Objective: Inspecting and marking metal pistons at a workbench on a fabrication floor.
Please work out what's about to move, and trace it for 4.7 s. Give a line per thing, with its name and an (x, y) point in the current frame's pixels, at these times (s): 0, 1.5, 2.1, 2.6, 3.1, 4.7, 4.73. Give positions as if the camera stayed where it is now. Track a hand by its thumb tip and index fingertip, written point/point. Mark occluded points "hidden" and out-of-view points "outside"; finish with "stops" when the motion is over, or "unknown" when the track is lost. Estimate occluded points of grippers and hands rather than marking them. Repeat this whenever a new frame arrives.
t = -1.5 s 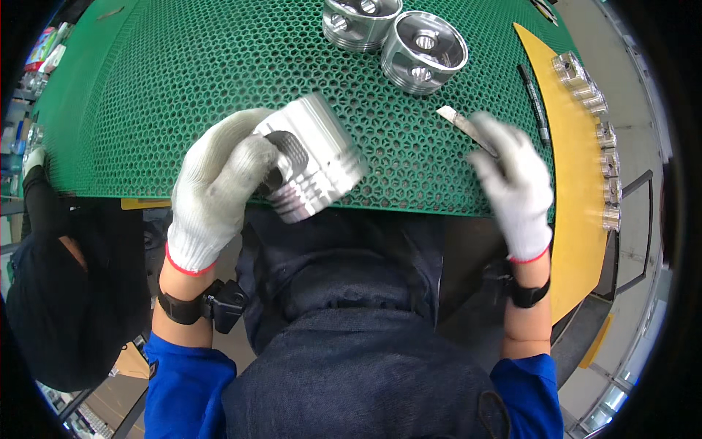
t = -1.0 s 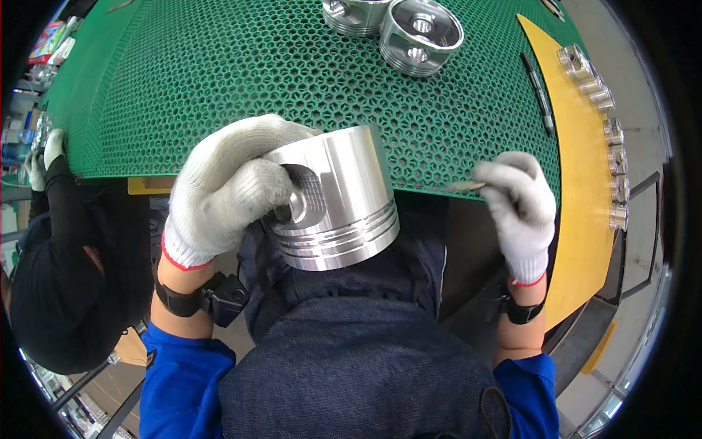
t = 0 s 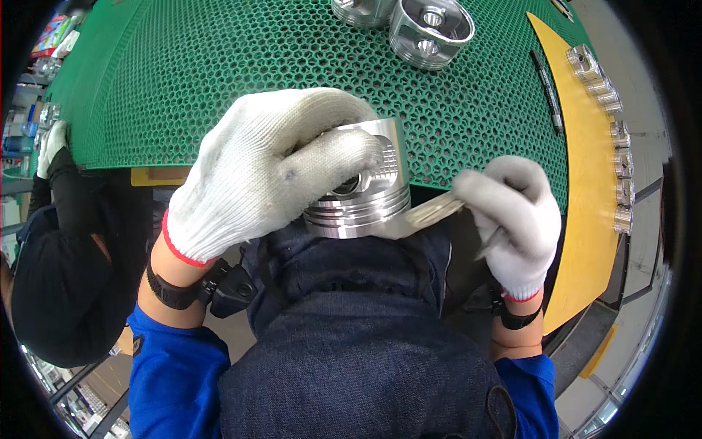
machined aluminium piston: (431, 32) (330, 118) (333, 178) (349, 118) (364, 92) (296, 95) (299, 95)
small knife with pale handle: (441, 209) (514, 104) (514, 104) (514, 104) (514, 104) (413, 159) (416, 159)
slim metal file: hidden hidden (402, 166) (402, 150) (395, 151) hidden hidden
left hand: (352, 149)/(349, 122) (325, 152)/(306, 97) (311, 223)/(311, 170) (348, 141)/(340, 127) (361, 74)/(347, 77) (311, 199)/(254, 89) (321, 201)/(262, 90)
right hand: (481, 193)/(468, 174) (478, 188)/(469, 155) (418, 188)/(390, 172) (427, 175)/(411, 140) (432, 177)/(409, 142) (422, 175)/(437, 144) (421, 175)/(436, 143)

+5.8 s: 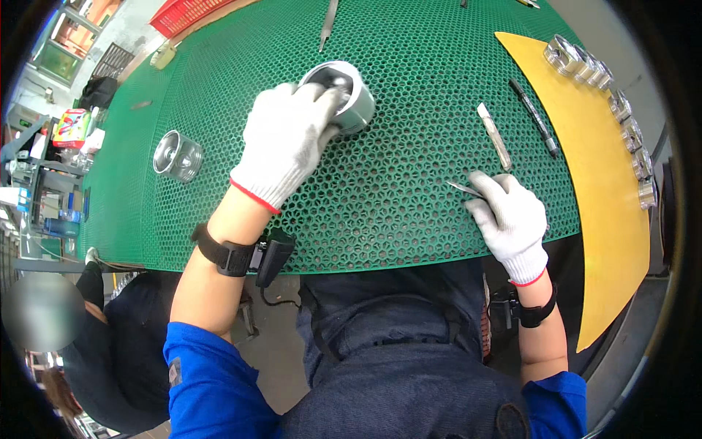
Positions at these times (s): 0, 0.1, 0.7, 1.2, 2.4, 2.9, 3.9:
machined aluminium piston: (340, 98) (310, 109) (339, 268) (339, 260) (347, 192) (283, 207) (176, 166)
slim metal file: (468, 190) (466, 187) (390, 238) (383, 255) (380, 230) (450, 101) (490, 142)
left hand: (333, 133)/(336, 99) (315, 145)/(308, 124) (329, 295)/(319, 260) (330, 292)/(318, 254) (335, 177)/(332, 174) (209, 203)/(260, 187) (185, 176)/(176, 168)
right hand: (477, 201)/(476, 178) (480, 202)/(475, 178) (408, 252)/(391, 241) (403, 268)/(386, 246) (418, 240)/(394, 221) (478, 145)/(456, 106) (555, 227)/(554, 203)

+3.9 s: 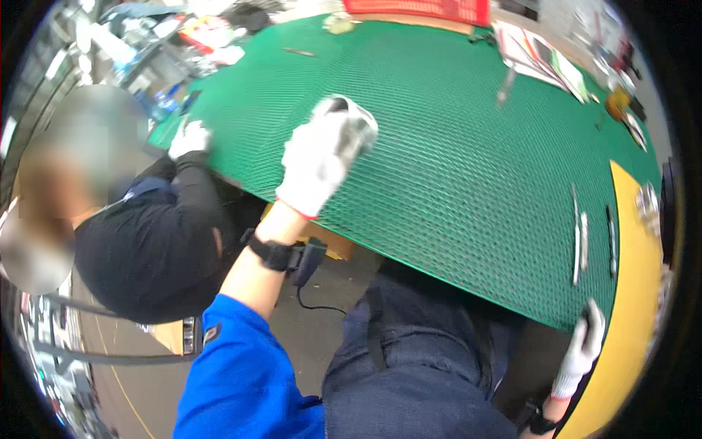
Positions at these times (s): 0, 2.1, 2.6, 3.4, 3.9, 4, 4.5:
left hand: (354, 138)/(346, 126) (404, 201)/(399, 194) (400, 208)/(399, 195) (366, 192)/(366, 180) (384, 203)/(375, 191) (384, 202)/(374, 191) (381, 198)/(370, 188)

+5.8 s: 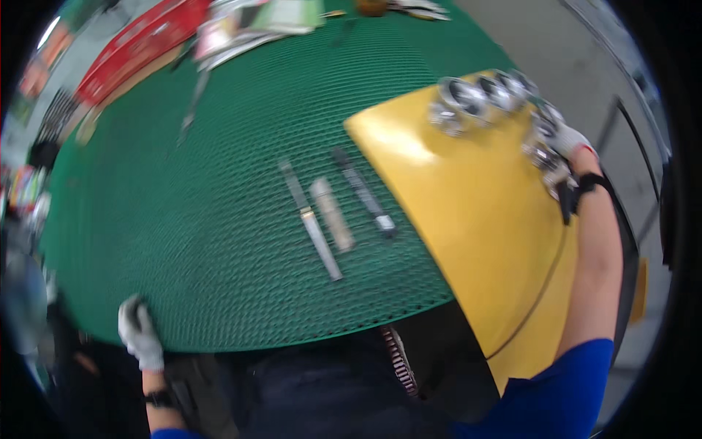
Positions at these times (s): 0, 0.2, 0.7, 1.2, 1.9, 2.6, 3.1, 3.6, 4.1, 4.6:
machined aluminium piston: (557, 178) (572, 176) (570, 216) (244, 308) (197, 277) (181, 308) (206, 343) (204, 350) (195, 343) (180, 330)
machined aluminium piston: (540, 147) (553, 148) (554, 195) (195, 246) (169, 248) stops
machined aluminium piston: (545, 117) (553, 120) (556, 148) (187, 215) (166, 237) stops
slim metal file: (311, 222) (311, 222) (311, 222) (301, 204) (288, 179) (263, 337) (248, 341) (232, 342) (219, 346) (220, 344)
left hand: (140, 308)/(138, 299) (146, 302)/(143, 293) (148, 301)/(144, 293) (148, 306)/(143, 298) (165, 324)/(156, 305) (198, 332)/(182, 312) (214, 363)/(191, 332) (205, 362)/(199, 336) (204, 366)/(196, 343) (174, 322)/(183, 309)
right hand: (540, 135)/(543, 108) (559, 135)/(560, 121) (569, 178)/(568, 159) (241, 265)/(219, 250) (318, 208)/(307, 187) (276, 348)/(261, 323) (260, 352)/(249, 335) (245, 355)/(232, 336) (248, 353)/(221, 340) (257, 346)/(222, 334)

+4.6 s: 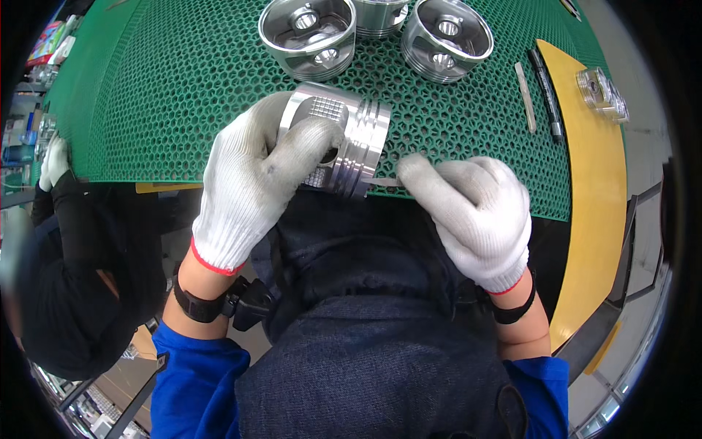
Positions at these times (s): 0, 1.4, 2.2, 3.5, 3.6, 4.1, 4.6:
machined aluminium piston: (336, 139) (150, 59) (150, 59) hidden hidden hidden hidden
machined aluminium piston: (308, 37) (326, 23) (335, 141) (361, 125) (365, 113) (165, 50) (191, 2)
slim metal file: (386, 182) hidden (528, 138) (410, 160) (405, 166) (467, 142) (459, 174)
left hand: (329, 121)/(327, 114) (348, 95)/(353, 37) (332, 166)/(327, 144) (355, 146)/(340, 125) (358, 124)/(341, 110) (168, 59)/(157, 29) (452, 102)/(461, 37)
right hand: (437, 199)/(409, 164) (504, 165)/(488, 140) (529, 160)/(508, 125) (444, 179)/(429, 152) (446, 182)/(426, 156) (487, 161)/(484, 139) (488, 184)/(485, 158)

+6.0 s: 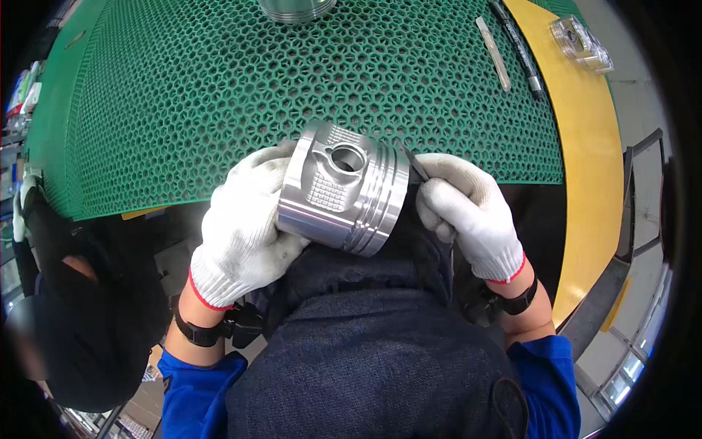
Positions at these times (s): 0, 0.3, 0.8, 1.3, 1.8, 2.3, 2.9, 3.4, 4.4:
machined aluminium piston: (343, 189) (344, 188) (357, 131) (374, 89) (109, 65) (109, 65) (109, 65) hidden hidden
machined aluminium piston: (297, 9) (297, 9) (297, 9) (297, 9) (297, 9) (259, 85) (300, 173) (312, 170) (318, 82)
slim metal file: (417, 166) (425, 178) (422, 160) (394, 167) (438, 120) (443, 125) (404, 165) (381, 167) (357, 132)
left hand: (303, 222)/(321, 173) (302, 218)/(320, 170) (351, 175)/(334, 124) (353, 80)/(335, 50) (173, 58)/(168, 5) (248, 107)/(240, 101) (296, 226)/(279, 182) (297, 225)/(279, 182) (292, 57)/(294, 62)
right hand: (427, 186)/(402, 169) (429, 201)/(408, 175) (442, 181)/(428, 143) (438, 178)/(418, 154) (459, 139)/(451, 109) (464, 141)/(457, 107) (420, 188)/(387, 170) (393, 188)/(368, 162) (408, 143)/(377, 113)

